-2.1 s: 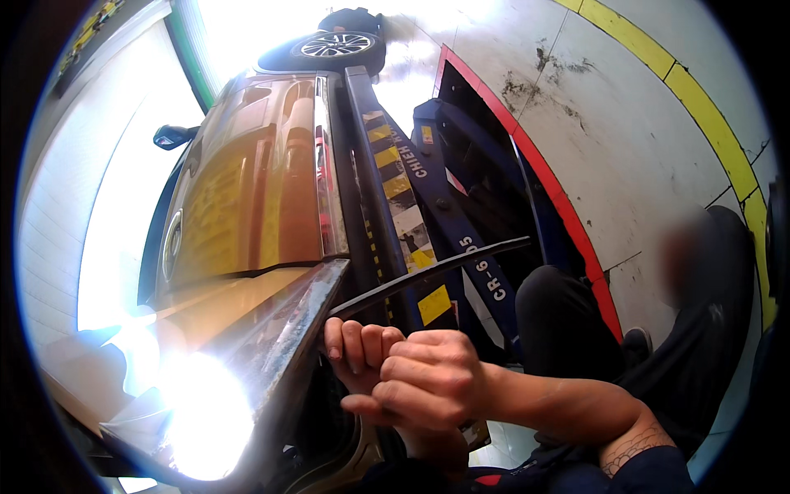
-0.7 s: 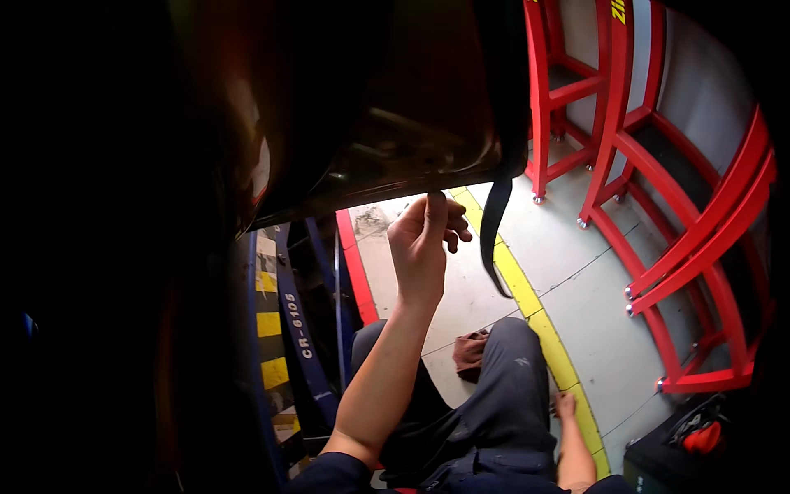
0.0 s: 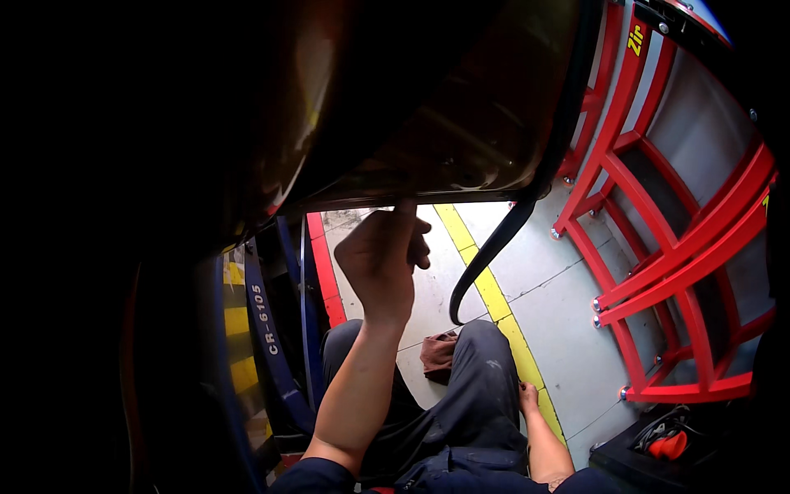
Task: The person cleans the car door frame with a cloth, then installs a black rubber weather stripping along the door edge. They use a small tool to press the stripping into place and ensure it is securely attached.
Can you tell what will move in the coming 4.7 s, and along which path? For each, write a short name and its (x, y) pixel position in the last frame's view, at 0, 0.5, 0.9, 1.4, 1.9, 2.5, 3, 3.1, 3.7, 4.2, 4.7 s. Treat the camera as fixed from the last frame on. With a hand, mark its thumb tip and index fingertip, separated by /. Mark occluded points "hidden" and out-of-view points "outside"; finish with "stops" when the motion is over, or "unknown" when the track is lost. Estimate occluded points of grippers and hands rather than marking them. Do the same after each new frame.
left hand: (409, 202)/(422, 229) (337, 307)/(342, 309) (293, 385)/(274, 366) (212, 380)/(200, 366) (247, 376)/(252, 387) (388, 414)/(385, 419) (350, 361)/(343, 358) (341, 358)/(336, 359) (345, 353)/(342, 358) (347, 358)/(341, 361) (346, 353)/(339, 353)
right hand: (516, 384)/(517, 385) (521, 353)/(522, 366) (471, 334)/(483, 327) (392, 375)/(388, 369) (381, 329)/(394, 329) (415, 333)/(422, 329) (449, 276)/(451, 262) (450, 279)/(452, 265) (459, 286)/(458, 269) stops

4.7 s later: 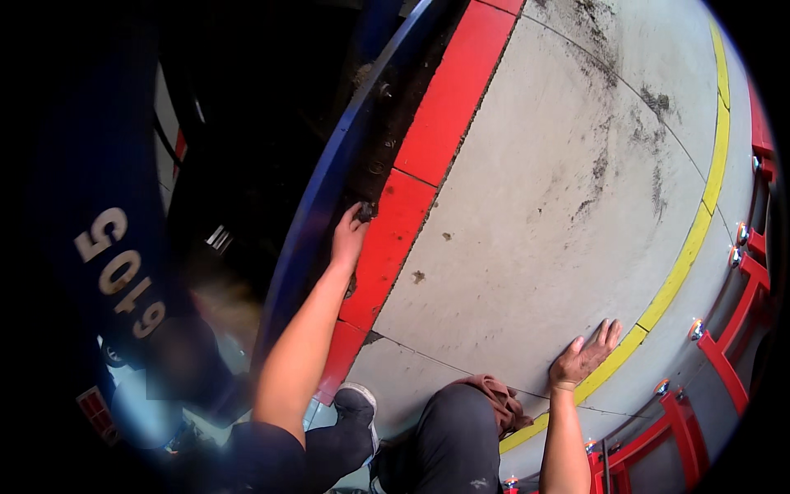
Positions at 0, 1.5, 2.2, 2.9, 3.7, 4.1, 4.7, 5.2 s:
dark grey putty lump: (365, 211) outside outside outside outside outside outside outside
left hand: (367, 221)/(358, 203) outside outside outside outside outside outside outside
right hand: (582, 339)/(608, 320) (541, 314)/(553, 297) outside outside outside outside outside outside

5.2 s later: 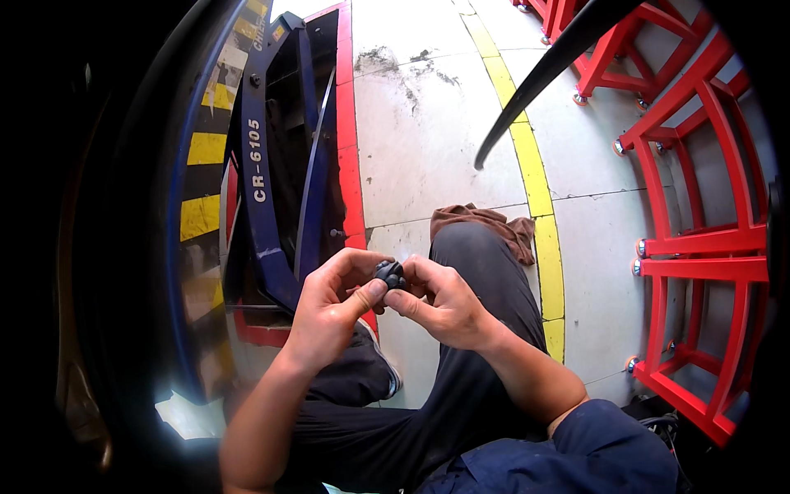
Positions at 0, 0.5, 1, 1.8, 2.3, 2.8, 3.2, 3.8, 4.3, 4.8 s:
dark grey putty lump: (390, 275) (393, 295) (394, 301) (381, 331) (407, 366) (392, 310) (398, 326) (398, 344) (403, 386) (479, 331)
left hand: (384, 283)/(389, 265) (391, 288)/(393, 274) (400, 315)/(406, 257) (372, 345)/(375, 317) (398, 379)/(383, 355) (376, 331)/(368, 319) (364, 334)/(365, 317) (357, 359)/(373, 334) (367, 379)/(372, 373) (390, 359)/(386, 356)
right hand: (391, 295)/(393, 291) (397, 279)/(388, 298) (399, 283)/(390, 304) (384, 335)/(373, 344) (426, 363)/(429, 374) (416, 299)/(406, 307) (427, 284)/(374, 293) (374, 361)/(372, 373) (401, 383)/(412, 405) (563, 292)/(571, 325)

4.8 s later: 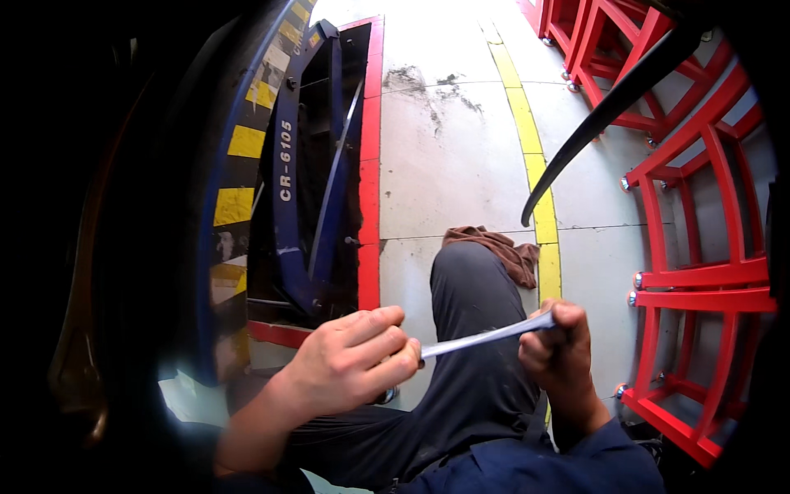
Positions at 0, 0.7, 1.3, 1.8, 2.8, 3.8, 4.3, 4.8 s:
dark grey putty lump: (488, 336) (478, 285) (421, 300) (427, 322) (430, 296) (392, 308) (403, 279) (401, 278)
small dark putty scrap: hidden hidden hidden hidden (96, 269) (140, 223) (157, 239) (158, 238)
left hand: (409, 355)/(407, 351) (396, 303)/(400, 290) (417, 319)/(416, 285) (427, 353)/(423, 331) (245, 255)/(240, 234) (189, 248)/(171, 240) (180, 239)/(180, 241) (191, 240)/(180, 235)
right hand: (562, 309)/(567, 339) (562, 281)/(565, 292) (435, 297)/(411, 318) (425, 333)/(432, 354) (436, 286)/(414, 299) (396, 271)/(390, 326) (412, 247)/(404, 301) (408, 249)/(403, 299)

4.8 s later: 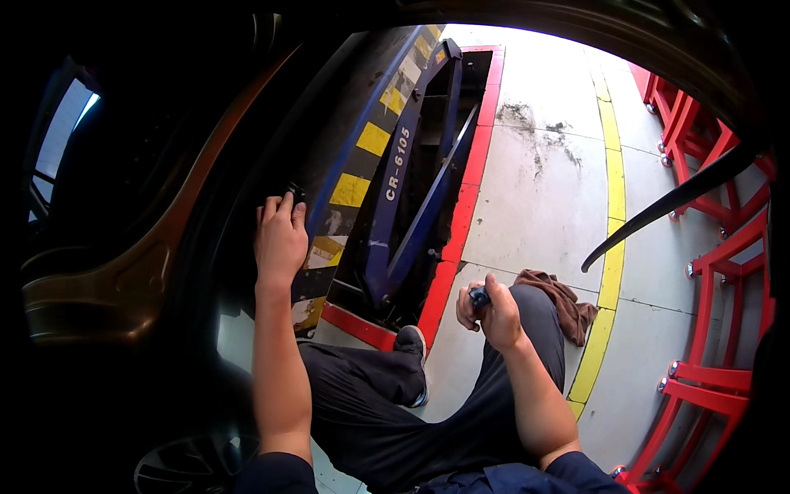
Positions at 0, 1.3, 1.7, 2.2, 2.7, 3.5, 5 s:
dark grey putty lump: (479, 295) (469, 289) (464, 291) (463, 293) (449, 304) (392, 266) (411, 259)
small dark putty scrap: (295, 193) (282, 207) (282, 207) (282, 207) (282, 207) hidden hidden
left hand: (301, 203)/(289, 195) (323, 258)/(292, 216) (325, 198)/(299, 179) (329, 220)/(296, 184) (302, 200)/(292, 182) (388, 248)/(398, 222) (423, 263)/(448, 255)
right hand: (493, 272)/(473, 314) (476, 268)/(464, 299) (471, 271)/(460, 302) (467, 274)/(458, 303) (453, 289)/(429, 298) (540, 265)/(456, 274) (530, 287)/(442, 287)

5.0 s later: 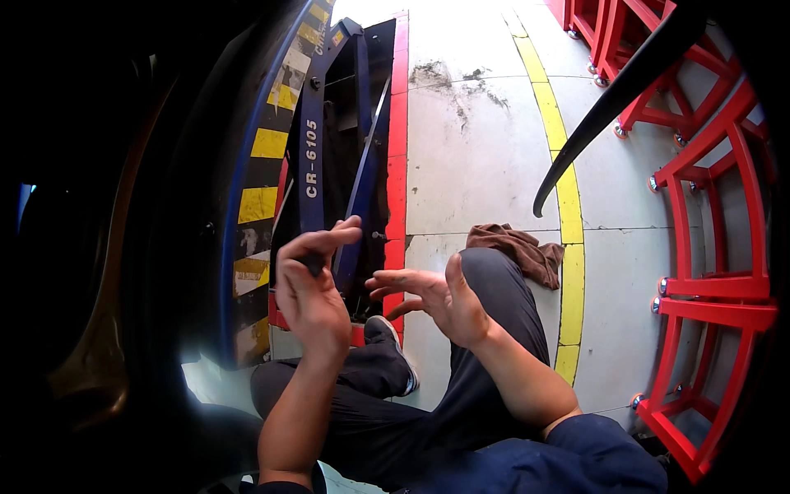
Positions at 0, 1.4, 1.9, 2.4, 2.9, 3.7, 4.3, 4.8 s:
dark grey putty lump: (312, 262) (352, 270) (361, 250) (396, 275) (384, 280) hidden hidden hidden
left hand: (324, 263)/(354, 245) (346, 255)/(373, 237) (353, 235)/(381, 228) (406, 268)/(391, 208) (317, 261)/(365, 205) (360, 251)/(378, 234) (391, 288)/(390, 223) (396, 282)/(415, 244)
right hand: (464, 251)/(373, 275) (455, 259)/(366, 264) (434, 239)/(384, 264) (408, 257)/(386, 270) (384, 288)/(382, 285) (423, 277)/(393, 243) (448, 268)/(426, 218) (465, 234)/(455, 210)

